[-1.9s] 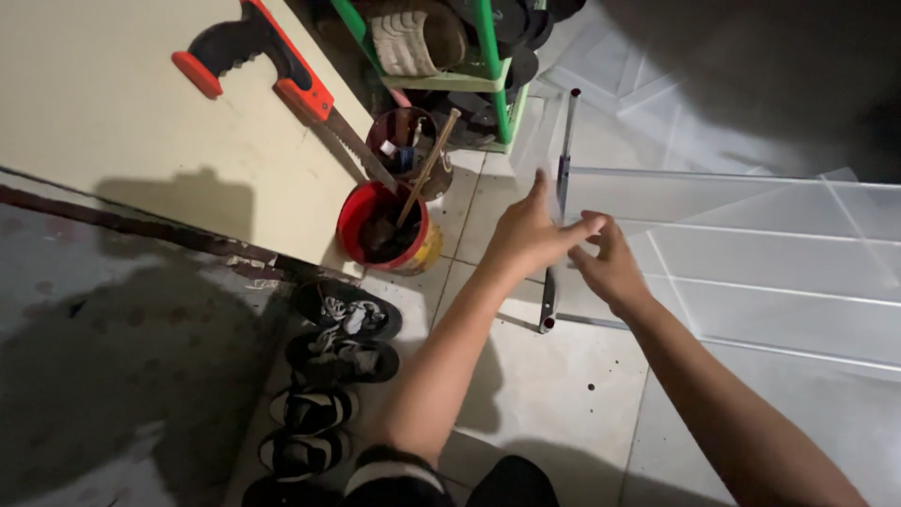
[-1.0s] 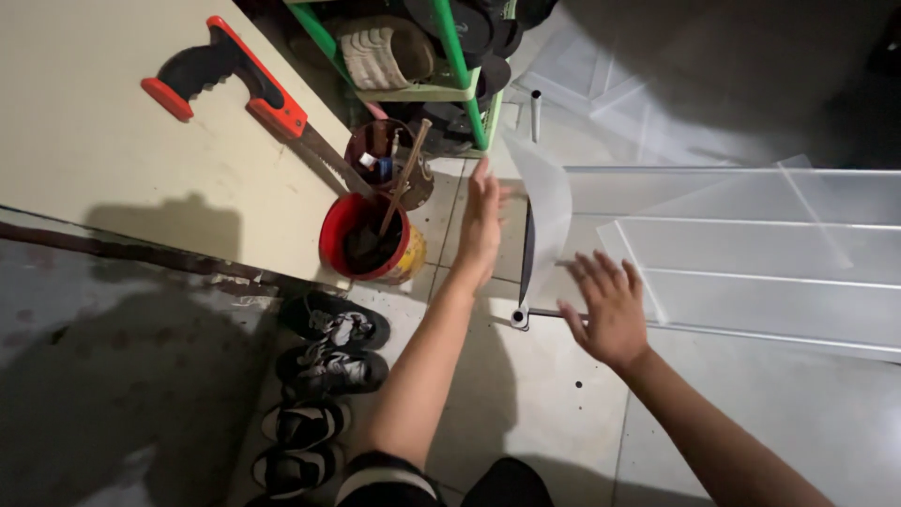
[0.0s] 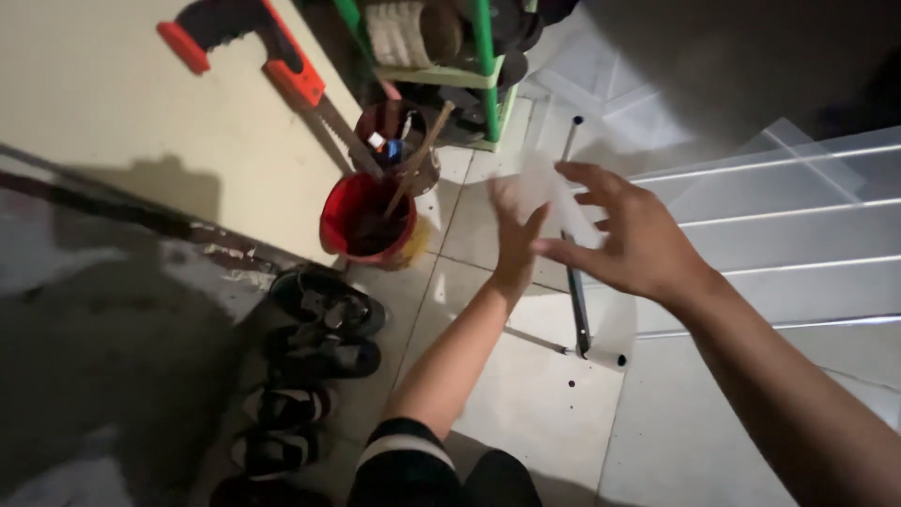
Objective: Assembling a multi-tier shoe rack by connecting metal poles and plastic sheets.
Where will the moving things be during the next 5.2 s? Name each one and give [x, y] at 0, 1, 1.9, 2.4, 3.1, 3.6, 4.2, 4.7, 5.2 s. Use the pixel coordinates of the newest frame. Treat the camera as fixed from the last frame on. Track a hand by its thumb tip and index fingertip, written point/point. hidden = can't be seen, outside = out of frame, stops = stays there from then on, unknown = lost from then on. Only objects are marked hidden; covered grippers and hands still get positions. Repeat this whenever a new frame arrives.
translucent plastic sheet: [552, 204] [627, 198] [621, 238] [657, 246] [719, 247] [733, 190] [749, 288] [741, 284] [746, 290]
metal pole shoe rack frame: [732, 242] [689, 229] [697, 235] [710, 236] [732, 243] [732, 226] [744, 274] [741, 285] [737, 288]
left hand: [548, 214]/[518, 184] [611, 316]/[599, 291] [625, 321]/[622, 286] [645, 332]/[648, 273] [617, 259]/[604, 215] [611, 110]/[612, 76] [661, 166]/[660, 170] [619, 170]/[638, 183] [619, 171]/[637, 180]
right hand: [554, 241]/[571, 160] [635, 124]/[653, 122] [700, 276]/[699, 281] [698, 298]/[716, 284] [724, 198]/[749, 131] unknown

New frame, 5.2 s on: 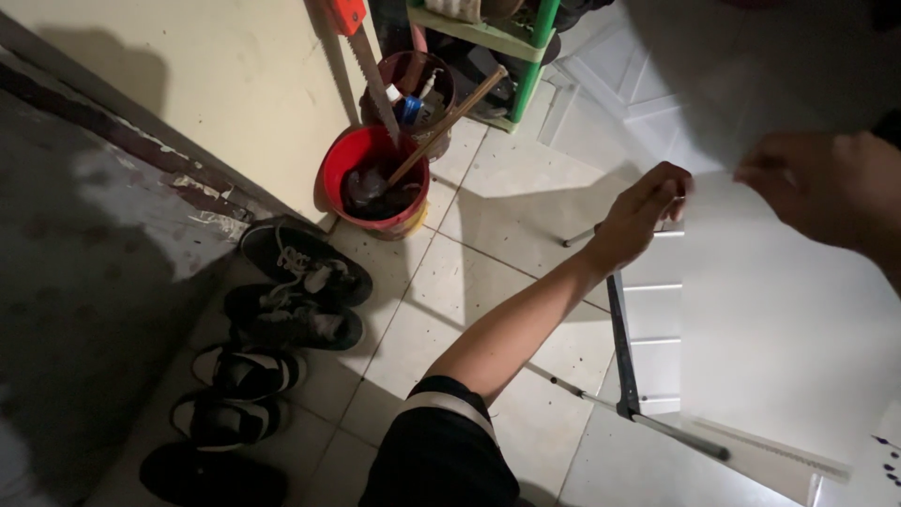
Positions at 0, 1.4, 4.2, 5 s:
translucent plastic sheet: [777, 321] [785, 335] [803, 304] [775, 285]
metal pole shoe rack frame: [753, 317] [752, 317] [765, 288] [765, 288]
left hand: [675, 180]/[690, 193] [680, 183]/[693, 200] [757, 198]/[754, 188] [720, 165]/[731, 183]
right hand: [740, 179]/[757, 171] [746, 186]/[752, 191] unknown

